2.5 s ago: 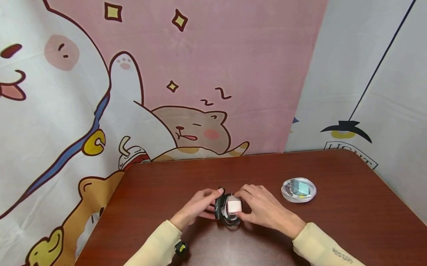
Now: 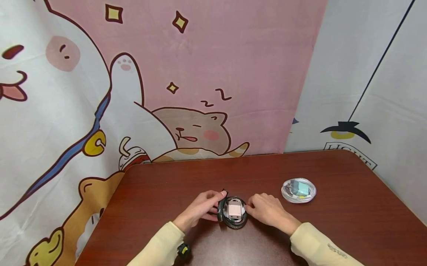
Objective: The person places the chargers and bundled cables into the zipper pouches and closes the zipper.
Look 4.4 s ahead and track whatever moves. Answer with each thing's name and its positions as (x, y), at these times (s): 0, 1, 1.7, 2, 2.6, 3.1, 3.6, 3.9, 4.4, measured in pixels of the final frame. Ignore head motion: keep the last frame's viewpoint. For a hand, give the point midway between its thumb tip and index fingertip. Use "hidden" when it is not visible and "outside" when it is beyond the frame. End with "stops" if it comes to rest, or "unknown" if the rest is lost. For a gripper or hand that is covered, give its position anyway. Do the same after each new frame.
black zipper pouch with clear lid: (232, 211) (232, 209) (230, 206) (230, 204) (231, 202) stops
pink charger: (234, 210) (234, 209) (229, 205) (228, 203) (230, 201) stops
left hand: (229, 196) (229, 197) (228, 199) (231, 200) (235, 199) stops
right hand: (254, 211) (248, 208) (246, 203) (247, 200) (248, 196) (247, 197) (249, 197) (254, 193) (257, 182)

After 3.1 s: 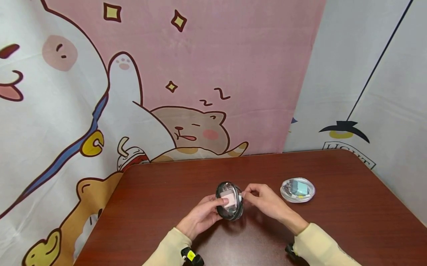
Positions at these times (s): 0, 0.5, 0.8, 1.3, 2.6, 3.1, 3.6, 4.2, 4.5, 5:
pink charger: (228, 199) (229, 201) (231, 203) (231, 201) (233, 208) (232, 206) (231, 205) (229, 202) (229, 198) (232, 202)
right hand: (247, 197) (249, 197) (253, 193) (256, 182) (243, 198) (246, 194) (249, 192) (252, 193) (251, 192) (246, 190)

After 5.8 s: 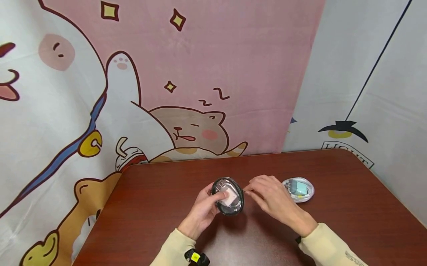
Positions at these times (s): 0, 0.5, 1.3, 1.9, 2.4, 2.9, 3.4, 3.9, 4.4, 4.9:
left hand: (232, 189) (228, 184) (239, 197) (230, 191) (227, 187) (230, 188) (234, 191) (232, 187) stops

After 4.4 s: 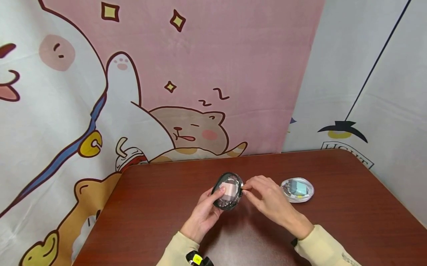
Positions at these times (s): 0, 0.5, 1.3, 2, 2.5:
black zipper pouch with clear lid: (228, 191) (229, 191) (228, 196) (233, 207) (234, 205)
pink charger: (228, 191) (229, 191) (229, 194) (234, 205) (235, 203)
left hand: (231, 187) (231, 187) (231, 190) (237, 201) (239, 199)
right hand: (247, 191) (249, 194) (253, 190) (260, 187) (261, 188)

